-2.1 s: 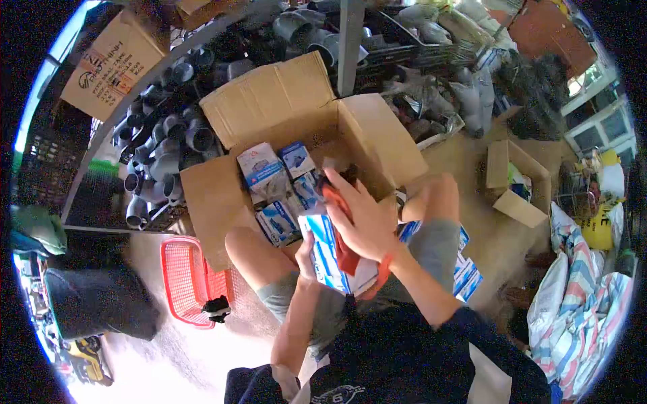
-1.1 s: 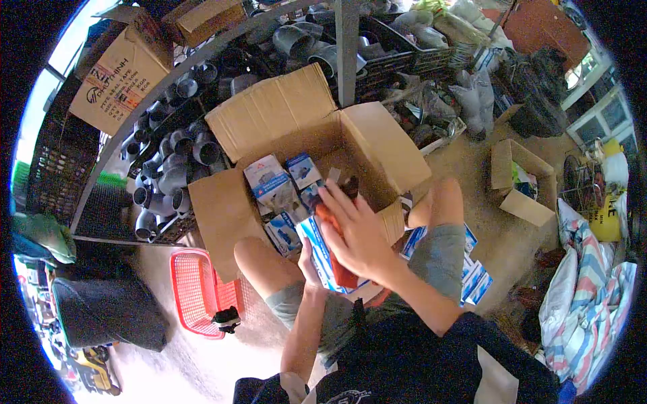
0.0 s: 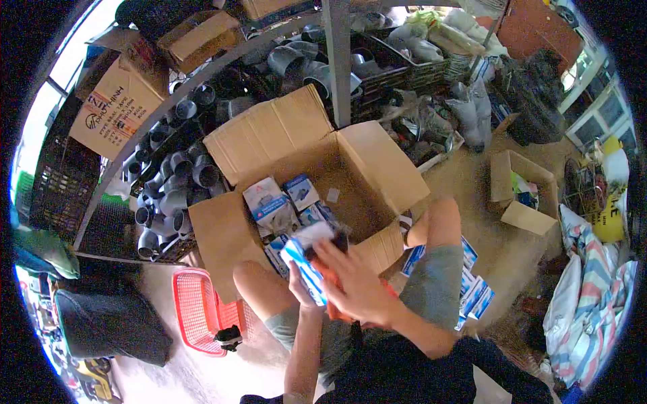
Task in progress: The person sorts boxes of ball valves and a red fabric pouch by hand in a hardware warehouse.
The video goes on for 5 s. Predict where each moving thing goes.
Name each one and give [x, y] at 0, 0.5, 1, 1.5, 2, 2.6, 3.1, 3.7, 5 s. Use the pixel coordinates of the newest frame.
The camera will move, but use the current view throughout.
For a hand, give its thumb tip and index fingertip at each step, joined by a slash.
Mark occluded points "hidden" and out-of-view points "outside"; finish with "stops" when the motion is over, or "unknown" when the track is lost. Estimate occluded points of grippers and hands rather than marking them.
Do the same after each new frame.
blue and white ball valve box: [309, 261] [354, 274] [324, 267] [316, 277] [313, 259] [313, 275] [313, 263] [330, 265] [329, 273]
red fabric pouch: [336, 283] [385, 267] [343, 287] [335, 271] [321, 300] [323, 279] [323, 295] [366, 287] [354, 296]
left hand: [289, 264]/[307, 246] [332, 266]/[334, 244] [298, 258]/[325, 240] [290, 262]/[314, 236] [278, 269]/[299, 247] [295, 260]/[311, 239] [284, 266]/[300, 244] [296, 252]/[309, 237] [307, 258]/[326, 243]
right hand: [324, 283]/[322, 248] [374, 225]/[353, 219] [333, 272]/[331, 241] [330, 255]/[335, 225] [315, 307]/[297, 284] [317, 259]/[309, 232] [310, 276]/[304, 248] [358, 231]/[344, 220] [334, 263]/[328, 225]

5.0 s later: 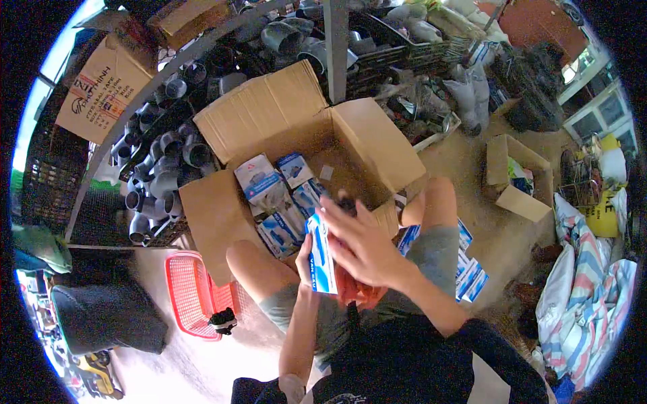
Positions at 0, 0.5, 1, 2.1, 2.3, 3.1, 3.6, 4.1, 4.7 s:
blue and white ball valve box: [326, 252] [326, 241] [317, 235] hidden hidden hidden [284, 238] [272, 235] [293, 264]
red fabric pouch: [354, 278] [351, 272] [344, 282] [347, 284] [346, 282] [337, 283] [328, 261] [312, 264] [345, 298]
left hand: [303, 237]/[322, 222] [302, 232]/[324, 220] [289, 233]/[310, 219] unknown
right hand: [333, 243]/[326, 203] [343, 247]/[340, 212] [342, 256]/[339, 225] [332, 256]/[334, 216] [342, 248]/[347, 216] [328, 253]/[323, 233] [343, 232]/[330, 212] [322, 250]/[319, 217] [335, 223]/[311, 232]

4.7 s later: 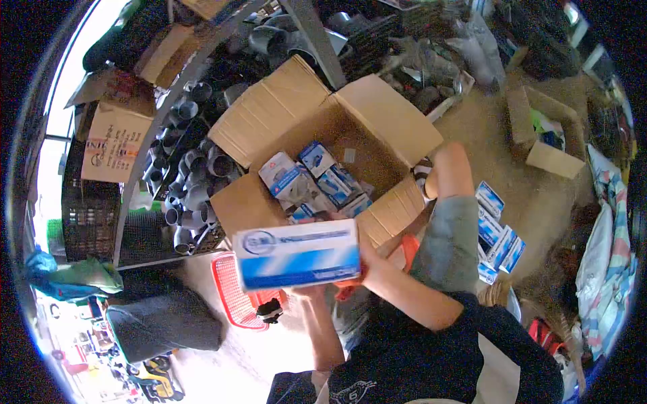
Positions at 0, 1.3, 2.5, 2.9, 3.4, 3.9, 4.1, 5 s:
blue and white ball valve box: [297, 255] [411, 317] [518, 279] [479, 297] [473, 284] hidden hidden hidden
red fabric pouch: [351, 283] [384, 282] [505, 311] [467, 306] [460, 292] [494, 285] [524, 241] [369, 152]
blue and white ball valve box: [303, 221] [303, 221] [303, 221] [303, 221] [303, 221] [303, 221] [303, 221] [315, 206]
left hand: [274, 264]/[281, 234] [401, 315]/[392, 280] [471, 241]/[470, 224] [365, 248]/[359, 240] [385, 253]/[384, 248] [365, 249]/[366, 241] [334, 222]/[329, 213] [322, 210]/[305, 210]
right hand: [335, 212]/[313, 224] [376, 298]/[357, 280] [515, 286]/[509, 288] [479, 295]/[471, 297] [469, 277]/[462, 281] [507, 272]/[497, 268] [542, 235]/[532, 219] [368, 129]/[357, 124]

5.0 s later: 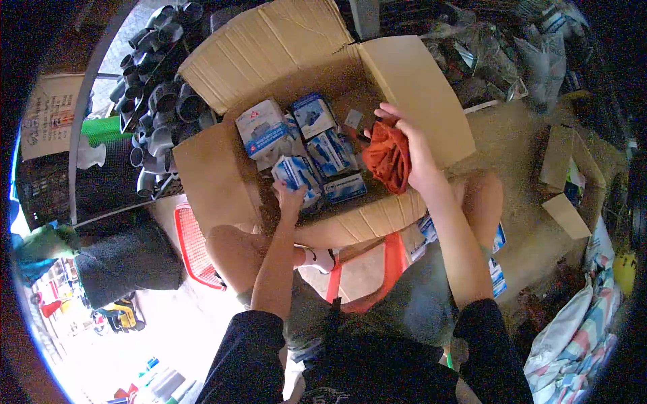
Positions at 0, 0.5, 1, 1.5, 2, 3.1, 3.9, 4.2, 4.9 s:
red fabric pouch: [387, 156] [385, 193] [378, 256] [390, 248] [403, 244] [391, 244] [384, 242] [384, 250] [379, 256]
blue and white ball valve box: [296, 179] [294, 179] [313, 240] [330, 225] [346, 218] [332, 202] [328, 216] [330, 220] [320, 239]
left hand: [303, 187]/[282, 182] [293, 194]/[265, 165] [291, 283]/[257, 234] [295, 285]/[269, 252] [297, 296]/[302, 274] [282, 280]/[278, 262] [290, 284]/[288, 267] [292, 286]/[289, 270] [294, 284]/[281, 255]
right hand: [397, 122]/[382, 107] [349, 170]/[351, 160] [339, 252]/[330, 205] [356, 234]/[348, 194] [369, 229]/[354, 190] [358, 234]/[354, 174] [348, 236]/[352, 175] [346, 243]/[352, 176] [343, 263]/[345, 188]

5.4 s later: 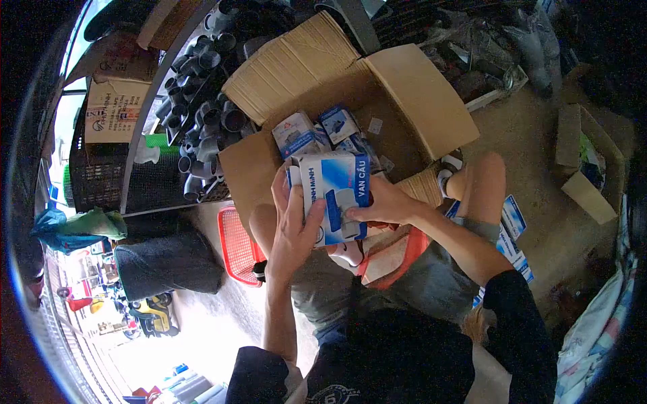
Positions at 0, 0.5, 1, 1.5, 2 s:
blue and white ball valve box: [332, 199] [326, 197] [332, 205] [335, 211] [336, 215]
left hand: [319, 201]/[305, 178] [314, 204]/[288, 182] [295, 192]/[284, 161] [288, 197]/[283, 163] [283, 226]/[276, 188]
right hand: [346, 220]/[343, 179] [345, 216]/[341, 178] [351, 218]/[344, 181] [353, 223]/[345, 190] [358, 217]/[347, 193]

